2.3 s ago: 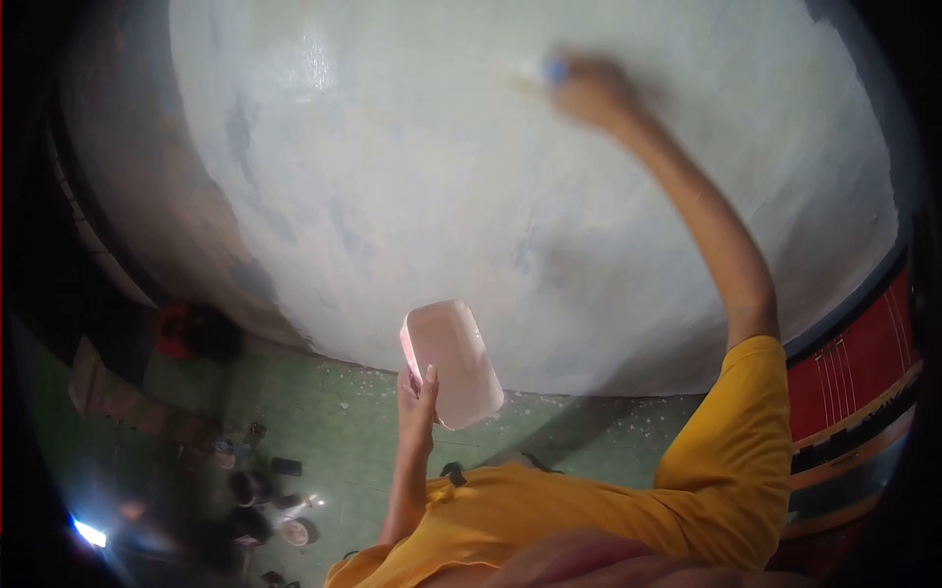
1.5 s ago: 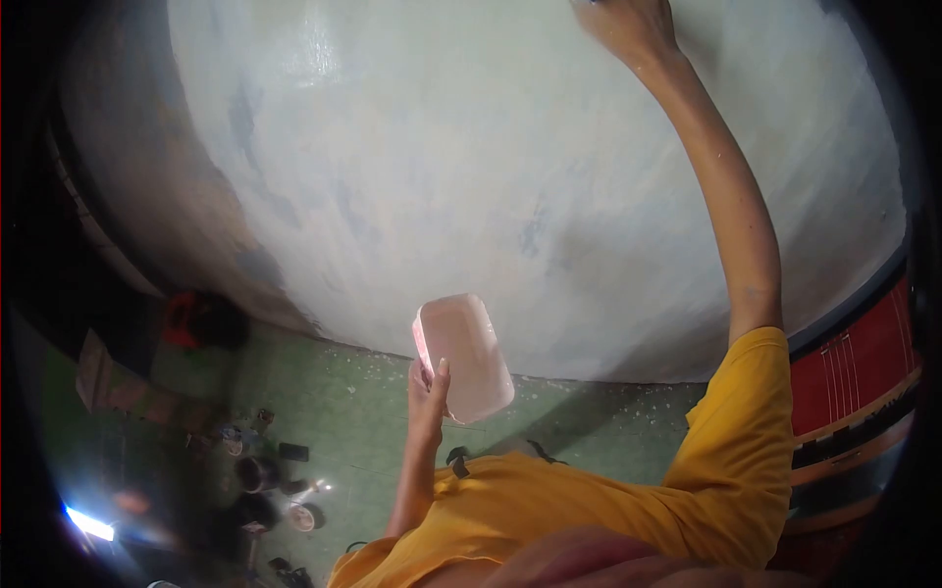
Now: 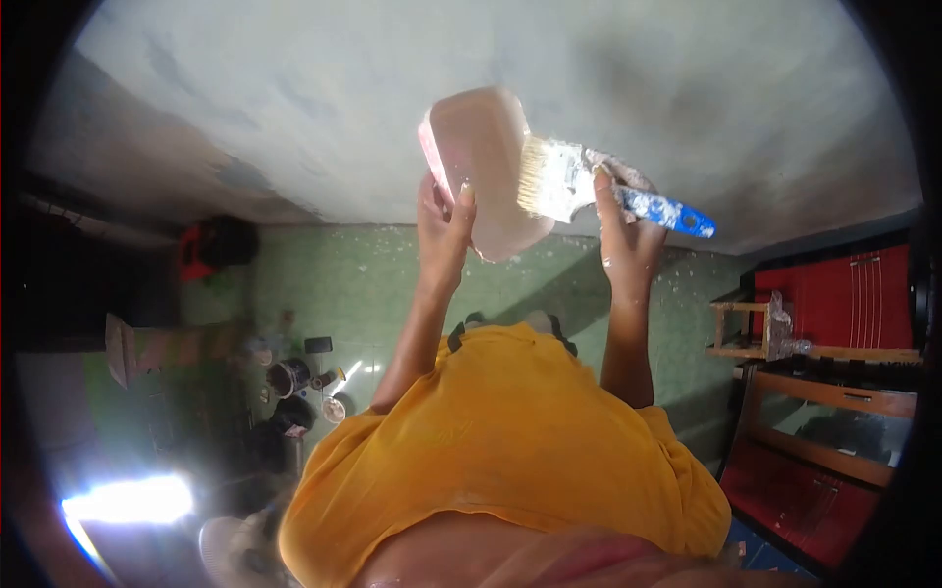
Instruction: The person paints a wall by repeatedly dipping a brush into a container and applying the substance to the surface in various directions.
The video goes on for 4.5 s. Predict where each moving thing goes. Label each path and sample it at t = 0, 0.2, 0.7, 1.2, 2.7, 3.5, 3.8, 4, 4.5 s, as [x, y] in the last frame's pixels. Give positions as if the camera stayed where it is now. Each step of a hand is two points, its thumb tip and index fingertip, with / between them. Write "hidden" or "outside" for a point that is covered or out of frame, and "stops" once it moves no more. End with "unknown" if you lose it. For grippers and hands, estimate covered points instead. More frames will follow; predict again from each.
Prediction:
pink plastic container: [483, 172] [495, 186] [510, 188] [524, 199] [568, 193] stops
blue-handled paintbrush: [586, 188] [571, 219] [536, 224] [604, 200] hidden hidden outside hidden outside
left hand: [470, 185]/[451, 164] [482, 201]/[468, 176] [496, 220]/[488, 188] [506, 211]/[500, 195] [542, 206]/[529, 191] stops
right hand: [600, 177]/[604, 164] [558, 201]/[568, 184] [526, 219]/[531, 204] [623, 195]/[618, 185] unknown

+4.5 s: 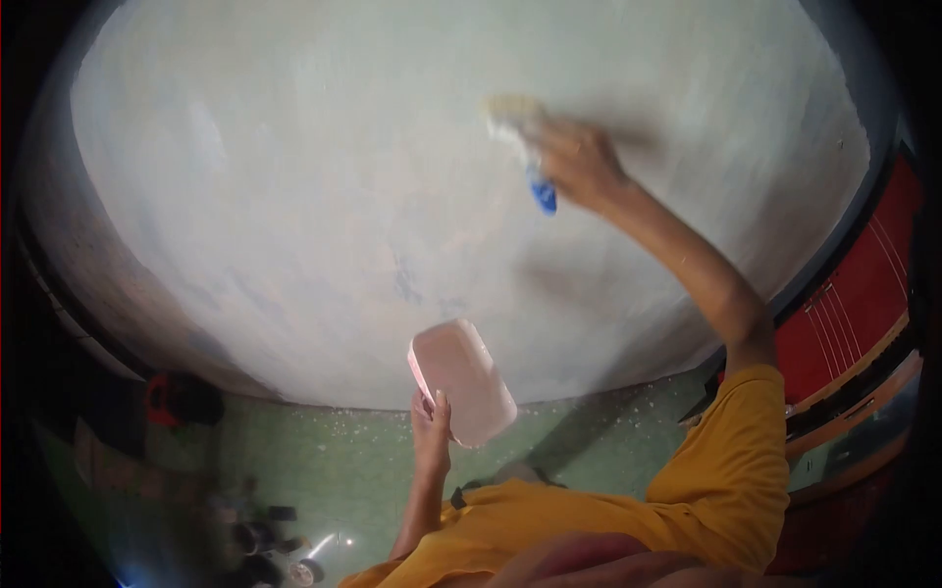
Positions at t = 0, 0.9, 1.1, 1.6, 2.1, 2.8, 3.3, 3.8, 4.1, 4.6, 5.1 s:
pink plastic container: [462, 382] [464, 383] [464, 383] [460, 382] [460, 375] [465, 379] [471, 382] [471, 377] [466, 375] [394, 361] [402, 351]
blue-handled paintbrush: [525, 148] [516, 259] [551, 136] [514, 271] [546, 377] [513, 412] [523, 407] [557, 401] [561, 351] [424, 75] [477, 35]
left hand: [442, 395]/[438, 387] [442, 394]/[438, 384] [442, 392]/[440, 383] [439, 395]/[435, 386] [444, 390]/[436, 373] [467, 416]/[444, 376] [488, 425]/[447, 388] [471, 407]/[451, 383] [458, 400]/[442, 382] [387, 388]/[373, 373] [396, 373]/[378, 364]
right hand: [542, 153]/[524, 136] [527, 269]/[512, 257] [567, 150]/[554, 131] [519, 279]/[507, 261] [556, 371]/[558, 357] [508, 410]/[516, 403] [521, 399]/[525, 397] [575, 393]/[569, 389] [576, 352]/[577, 344] [433, 85]/[428, 75] [489, 47]/[492, 36]

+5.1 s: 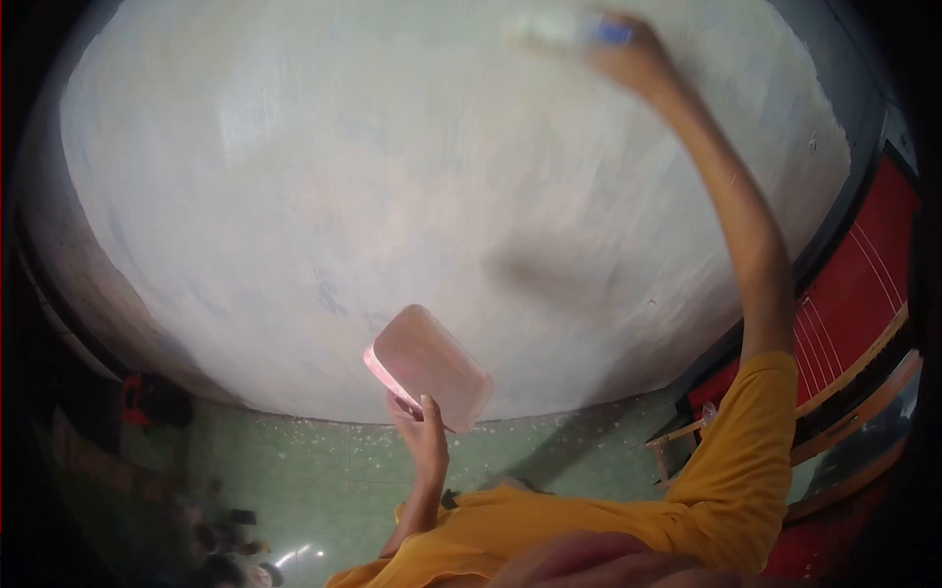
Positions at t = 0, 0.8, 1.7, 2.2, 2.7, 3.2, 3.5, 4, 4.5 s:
pink plastic container: [428, 366] [440, 378] [457, 381] [481, 384] [504, 389] [507, 392] [510, 386] [531, 378] [616, 395]
blue-handled paintbrush: [574, 31] hidden hidden [595, 166] [576, 237] [617, 90] [574, 249] [632, 389] [662, 420]
left hand: [425, 392]/[395, 381] [439, 404]/[411, 391] [454, 406]/[424, 394] [484, 411]/[446, 398] [508, 416]/[465, 403] [511, 416]/[472, 405] [515, 409]/[471, 399] [543, 410]/[498, 385] [646, 436]/[572, 406]
right hand: [586, 46]/[587, 36] outside outside [611, 178]/[613, 169] [590, 245]/[578, 229] [627, 115]/[629, 107] [579, 256]/[568, 242] [641, 384]/[639, 368] [651, 426]/[658, 413]

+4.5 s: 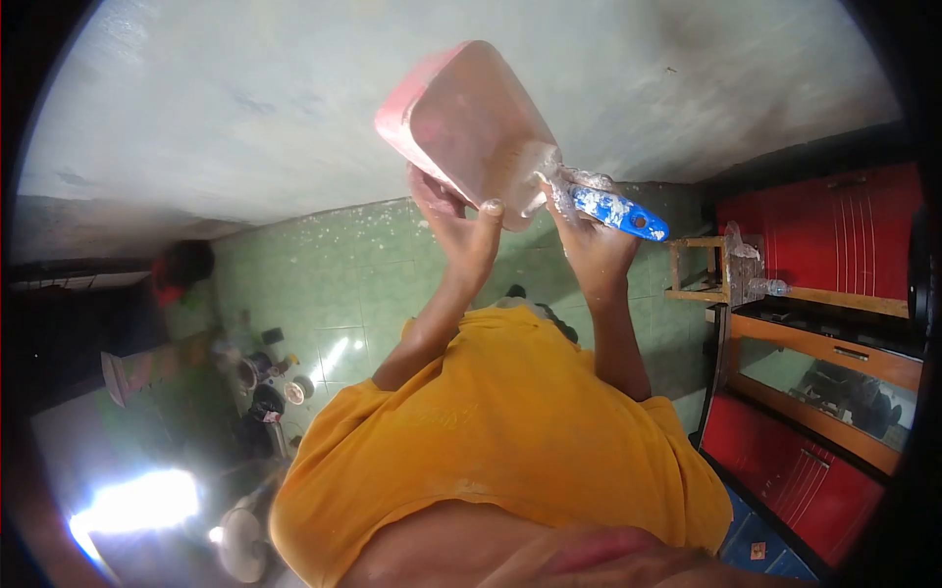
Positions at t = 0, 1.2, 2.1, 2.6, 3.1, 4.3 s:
pink plastic container: [468, 132] [527, 142] [427, 114] [412, 119] [418, 126] [417, 128]
blue-handled paintbrush: [567, 190] [649, 203] hidden outside hidden hidden
left hand: [499, 201]/[421, 149] [569, 200]/[474, 167] [432, 164]/[383, 148] [417, 167]/[377, 153] [421, 166]/[383, 159] [426, 166]/[384, 160]
right hand: [545, 193]/[560, 176] [665, 191]/[661, 196] unknown

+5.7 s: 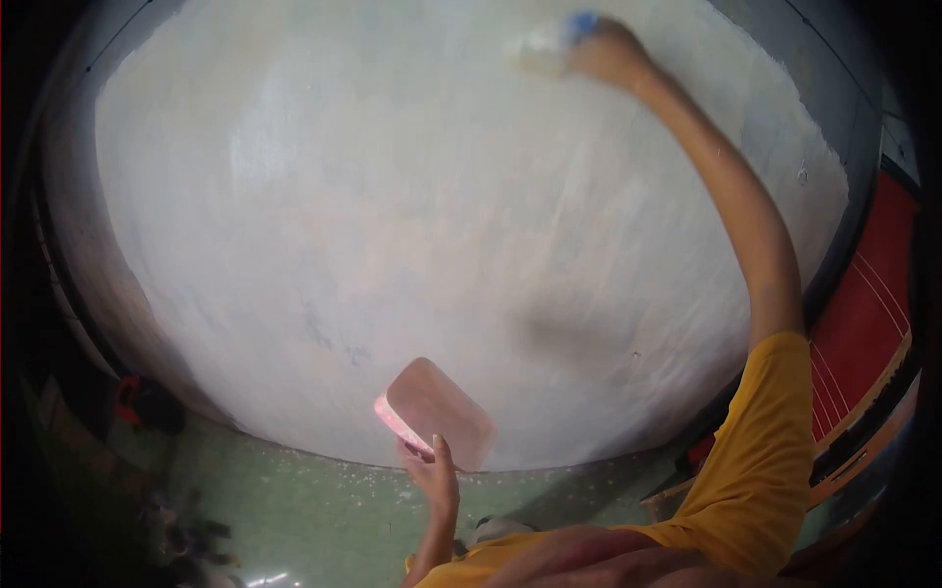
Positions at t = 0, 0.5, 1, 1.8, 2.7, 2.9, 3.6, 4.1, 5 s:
blue-handled paintbrush: [556, 41] [541, 162] hidden hidden [486, 224] [477, 283] [477, 296] [482, 176] [453, 305]
right hand: [552, 52]/[567, 46] [560, 158]/[556, 142] outside unknown

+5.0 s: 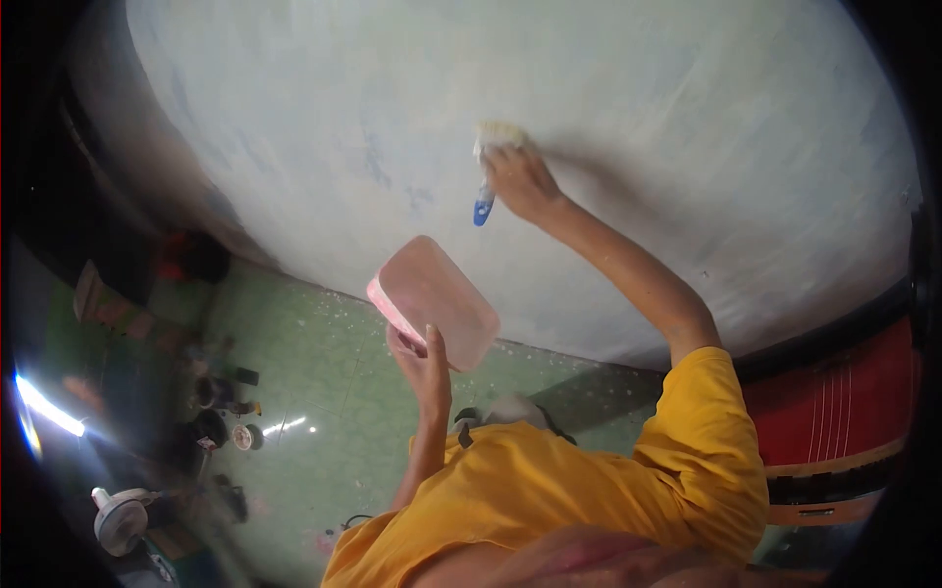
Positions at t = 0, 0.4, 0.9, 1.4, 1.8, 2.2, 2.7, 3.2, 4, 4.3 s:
pink plastic container: [433, 301] [437, 301] [423, 324] [447, 330] [430, 320] [378, 272] [384, 250] [453, 301] stops
blue-handled paintbrush: [490, 168] [571, 276] [510, 411] [583, 430] [639, 356] hidden outside [816, 57] [770, 51] hidden
left hand: [430, 327]/[400, 313] [433, 333]/[400, 308] [426, 412]/[380, 323] [441, 410]/[399, 329] [402, 384]/[380, 330] [353, 329]/[343, 288] [357, 303]/[347, 269] [429, 362]/[401, 309] [433, 356]/[403, 308] [432, 350]/[403, 307]
right hand: [497, 169]/[489, 156] [561, 268]/[565, 254] [496, 398]/[517, 385] [607, 423]/[613, 407] [667, 353]/[665, 331] unknown

